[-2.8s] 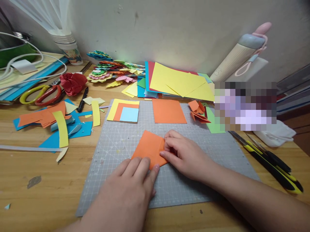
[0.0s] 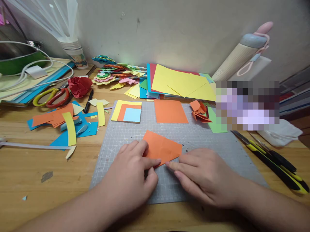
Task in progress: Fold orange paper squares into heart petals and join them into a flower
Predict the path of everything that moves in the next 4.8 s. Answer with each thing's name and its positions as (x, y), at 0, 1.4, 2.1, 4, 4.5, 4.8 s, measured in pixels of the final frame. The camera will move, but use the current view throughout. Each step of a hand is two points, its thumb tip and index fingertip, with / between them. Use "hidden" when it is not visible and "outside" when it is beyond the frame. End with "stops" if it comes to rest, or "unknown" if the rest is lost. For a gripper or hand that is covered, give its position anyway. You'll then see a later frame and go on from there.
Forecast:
partly folded orange paper: (159, 148) (160, 148) (157, 148) (153, 146) stops
left hand: (151, 167)/(162, 167) (146, 160)/(162, 163) (156, 169)/(160, 166) (163, 166)/(153, 168) stops
right hand: (177, 173)/(171, 174) (166, 179)/(157, 171) (167, 167)/(165, 160) unknown

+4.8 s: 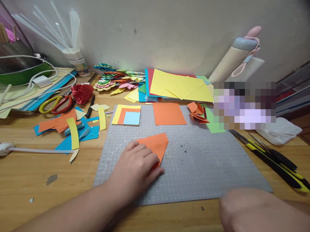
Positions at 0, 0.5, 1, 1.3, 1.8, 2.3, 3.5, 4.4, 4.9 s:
partly folded orange paper: (153, 146) (153, 145) (152, 147) (152, 150) stops
left hand: (162, 166)/(153, 168) (162, 162)/(156, 167) (154, 168)/(154, 172) (154, 172)/(157, 177) (148, 159)/(141, 165) (148, 155)/(142, 160) (151, 158)/(144, 163) (150, 156)/(145, 163) (148, 156)/(139, 163)

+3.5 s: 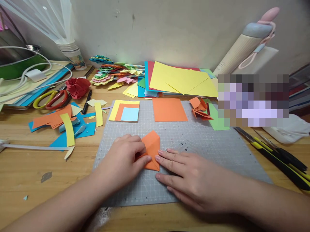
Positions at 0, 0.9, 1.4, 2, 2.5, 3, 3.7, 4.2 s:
right hand: (169, 185)/(156, 176) (170, 183)/(154, 170) (168, 181)/(154, 170) (163, 181)/(153, 168) (165, 181)/(155, 170) (163, 180)/(152, 172) (161, 174)/(146, 161) (162, 174)/(146, 162)

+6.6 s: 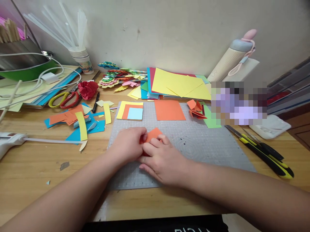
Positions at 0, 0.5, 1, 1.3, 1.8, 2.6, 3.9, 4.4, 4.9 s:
partly folded orange paper: (152, 137) (152, 144) (152, 144) (151, 144) (153, 143) (158, 136) (156, 142) (156, 142) (157, 145)
left hand: (143, 145)/(143, 145) (151, 145)/(143, 144) (150, 145)/(143, 144) (148, 143)/(145, 145) (159, 157)/(153, 154) (161, 149)/(165, 145) (151, 152)/(155, 156) (153, 151)/(156, 156) (150, 153)/(151, 157)
right hand: (141, 167)/(139, 160) (167, 166)/(157, 164) (172, 158)/(174, 170) (159, 159)/(158, 149) (158, 158)/(158, 151) (167, 139)/(166, 151) (162, 152)/(165, 156) (162, 151)/(163, 157) (165, 151)/(165, 153)

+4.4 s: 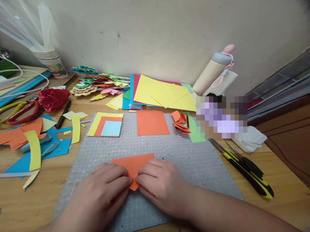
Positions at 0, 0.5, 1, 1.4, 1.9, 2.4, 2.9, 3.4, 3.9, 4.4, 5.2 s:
left hand: (126, 184)/(131, 188) (124, 185)/(125, 188) (127, 181)/(124, 188) (128, 183)/(123, 191) (128, 174)/(123, 186) (128, 173)/(123, 184) (132, 171)/(134, 174) (131, 169)/(130, 172) stops
right hand: (138, 183)/(141, 188) (142, 182)/(144, 182) (146, 176)/(147, 180) (147, 178)/(154, 184) (145, 168)/(150, 177) (144, 167)/(150, 176) (144, 166)/(148, 175) (137, 198)/(132, 188) (132, 202)/(131, 195) (130, 204)/(129, 196) (152, 214)/(141, 198)

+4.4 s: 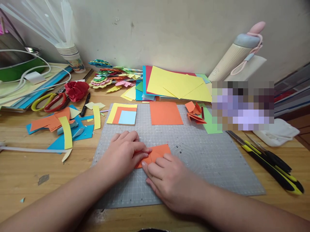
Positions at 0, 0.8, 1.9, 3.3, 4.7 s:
partly folded orange paper: (152, 156) (151, 156) (152, 155) (150, 172) (151, 171)
left hand: (146, 152)/(144, 156) (146, 152)/(145, 155) (153, 164)/(149, 155) (147, 156)/(143, 159) (151, 159)/(145, 168)
right hand: (148, 180)/(146, 175) (169, 189)/(158, 176) (183, 159)/(183, 163) (151, 159)/(159, 170) (153, 162)/(158, 173)

